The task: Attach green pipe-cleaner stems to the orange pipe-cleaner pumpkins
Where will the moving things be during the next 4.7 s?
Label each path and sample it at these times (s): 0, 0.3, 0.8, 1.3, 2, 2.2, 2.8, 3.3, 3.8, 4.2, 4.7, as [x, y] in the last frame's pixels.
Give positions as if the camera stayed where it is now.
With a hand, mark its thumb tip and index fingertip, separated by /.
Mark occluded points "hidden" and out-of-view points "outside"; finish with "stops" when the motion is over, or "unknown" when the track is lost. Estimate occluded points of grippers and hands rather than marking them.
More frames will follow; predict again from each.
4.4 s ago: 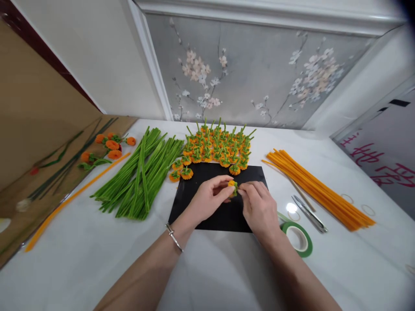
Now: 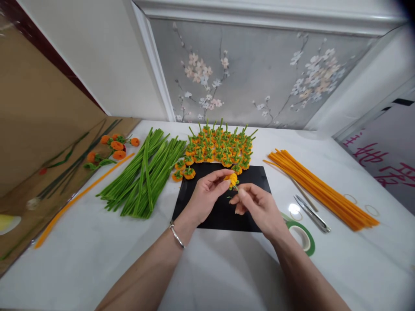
orange pipe-cleaner pumpkin with green stem: [233, 181] [235, 183] [221, 179] [212, 176] [195, 174] [191, 174] [195, 169] [198, 165] stops
roll of green floral tape: [300, 238] [300, 238] [300, 238] [300, 238] [300, 238] [300, 238] [301, 234] [303, 233] [299, 235] [287, 239] [303, 234]
left hand: [230, 182]/[233, 173] [232, 184]/[236, 176] [223, 179]/[226, 170] [218, 177]/[217, 166] [228, 207]/[245, 192] [221, 204]/[238, 189] [207, 173]/[214, 167] [222, 178]/[227, 174] [232, 178]/[235, 176] [236, 186]/[236, 187] [231, 175]/[233, 173]
right hand: [239, 189]/[235, 193] [235, 194]/[234, 202] [236, 186]/[233, 187] [225, 171]/[224, 175] unknown

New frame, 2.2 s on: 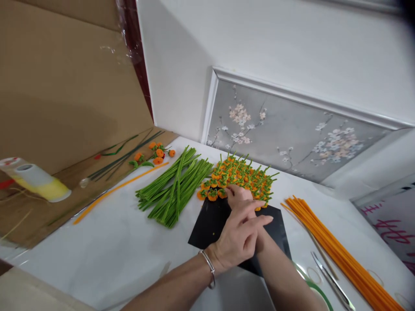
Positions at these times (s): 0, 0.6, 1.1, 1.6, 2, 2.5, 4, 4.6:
orange pipe-cleaner pumpkin with green stem: [223, 193] [228, 189] [232, 186] stops
orange pipe-cleaner pumpkin with green stem: [261, 201] [261, 201] [261, 201] [261, 201] [261, 201] [261, 201] [254, 211] [264, 220]
roll of green floral tape: [316, 295] [329, 297] [330, 296] [328, 295] [314, 295] [332, 295] stops
left hand: [252, 230]/[276, 219] [238, 196]/[245, 193] [248, 205]/[254, 203] [261, 208]/[262, 207] [264, 217]/[262, 218] [259, 205]/[259, 204] [257, 210]/[258, 209] [268, 213]/[262, 207]
right hand: [224, 188]/[223, 191] [267, 217]/[260, 217] [272, 222]/[271, 225] [287, 222]/[288, 218] [271, 227]/[265, 222] [271, 219]/[268, 225] [278, 219]/[270, 219] [277, 222]/[272, 222]

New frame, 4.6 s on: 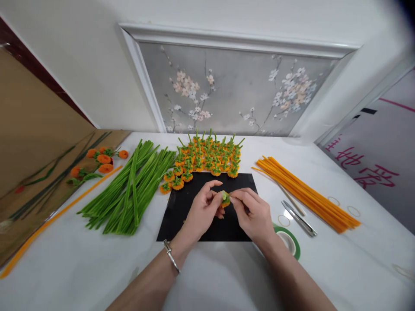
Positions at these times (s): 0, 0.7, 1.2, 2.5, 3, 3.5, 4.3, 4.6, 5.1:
orange pipe-cleaner pumpkin with green stem: [224, 200] [227, 201] [227, 202] [227, 205] [227, 197] [229, 197] [226, 206] [224, 210] [225, 206]
left hand: [226, 192]/[223, 187] [226, 197]/[231, 194] [228, 198]/[230, 198] [228, 203]/[229, 206] [225, 199]/[228, 201] [226, 200]/[231, 197] [226, 202]/[232, 208] [227, 201]/[228, 207] [224, 198]/[224, 206]
right hand: [235, 198]/[230, 200] [235, 198]/[229, 200] [237, 199]/[232, 201] [233, 202]/[230, 207] [232, 199]/[229, 200] [235, 200]/[230, 201] [234, 202]/[229, 204] [231, 205]/[228, 205] [228, 205]/[224, 206]

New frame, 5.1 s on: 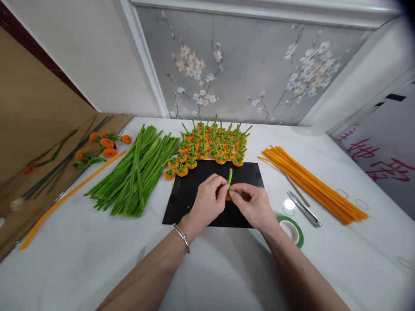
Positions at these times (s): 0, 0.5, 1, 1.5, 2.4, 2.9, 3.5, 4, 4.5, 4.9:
orange pipe-cleaner pumpkin with green stem: [228, 193] [231, 183] [235, 182] [234, 184] [235, 185] [236, 187] [242, 189] [235, 197] [232, 196] [229, 200]
left hand: [228, 185]/[227, 193] [232, 187]/[235, 193] [230, 183]/[230, 169] [234, 188]/[236, 177] [239, 193]/[239, 179] [239, 194]/[242, 183] [239, 197]/[244, 181] [235, 194]/[237, 192] [231, 192]/[236, 195] [232, 194]/[231, 197]
right hand: [232, 192]/[227, 193] [236, 189]/[229, 188] [240, 186]/[235, 189] [239, 188]/[236, 188] [244, 186]/[240, 188] [241, 186]/[242, 186] [247, 183]/[242, 190] [238, 190]/[239, 196] [239, 189]/[233, 194] [236, 192]/[233, 196]

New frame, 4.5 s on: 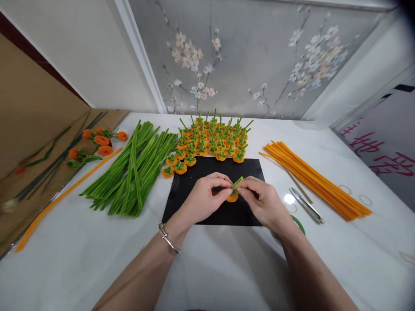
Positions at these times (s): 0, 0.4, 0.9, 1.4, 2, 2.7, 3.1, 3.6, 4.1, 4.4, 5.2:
orange pipe-cleaner pumpkin with green stem: [232, 194] [229, 199] [231, 204] [227, 191] [225, 197] [228, 198] [228, 199] [230, 199] [229, 197] [230, 197] [230, 201]
roll of green floral tape: [295, 228] [295, 227] [293, 228] [294, 228] [276, 234] [284, 232] [282, 233] stops
left hand: [231, 190]/[236, 193] [232, 193]/[231, 196] [235, 198]/[233, 182] [230, 188]/[231, 183] [230, 190]/[225, 188] [231, 193]/[227, 200] [231, 195]/[224, 199] [233, 191]/[228, 200] [231, 186]/[228, 198] [233, 189]/[228, 198] [236, 189]/[234, 200]
right hand: [239, 187]/[233, 193] [237, 190]/[234, 194] [233, 190]/[239, 203] [233, 194]/[235, 185] [233, 197]/[232, 187] [237, 191]/[236, 197] [237, 193]/[236, 198] [241, 193]/[239, 199] [242, 192]/[241, 199] [242, 192]/[241, 199] [244, 193]/[245, 202]

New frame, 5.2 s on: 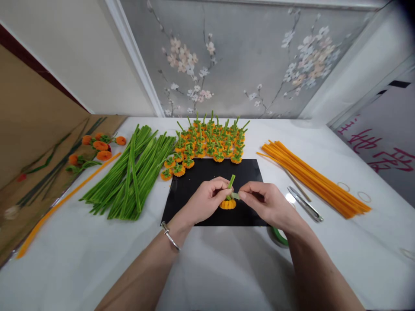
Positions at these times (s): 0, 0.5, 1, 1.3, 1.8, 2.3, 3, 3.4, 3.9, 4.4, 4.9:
orange pipe-cleaner pumpkin with green stem: [228, 202] [227, 198] [224, 190] [221, 195] [223, 203] [224, 205] [222, 207] [224, 205] [224, 202] [218, 191] [214, 191]
roll of green floral tape: [280, 235] [278, 235] [287, 230] [287, 228] [278, 236] [286, 230] [278, 236] [278, 236] [277, 235] [290, 229] [288, 228]
left hand: [233, 190]/[232, 200] [228, 186]/[225, 196] [226, 181]/[223, 192] [229, 184]/[221, 193] [232, 196]/[221, 201] [235, 198]/[229, 205] [232, 201]/[227, 204] [235, 197]/[237, 201] [232, 196]/[228, 200] [224, 181]/[225, 188] [220, 180]/[220, 189]
right hand: [241, 194]/[243, 203] [239, 189]/[239, 185] [223, 194]/[222, 191] [229, 194]/[229, 190] [233, 194]/[233, 202] [230, 191]/[240, 205] [236, 194]/[240, 206] [237, 192]/[242, 204] [236, 189]/[237, 200] [229, 183]/[228, 193] [228, 182]/[230, 193]

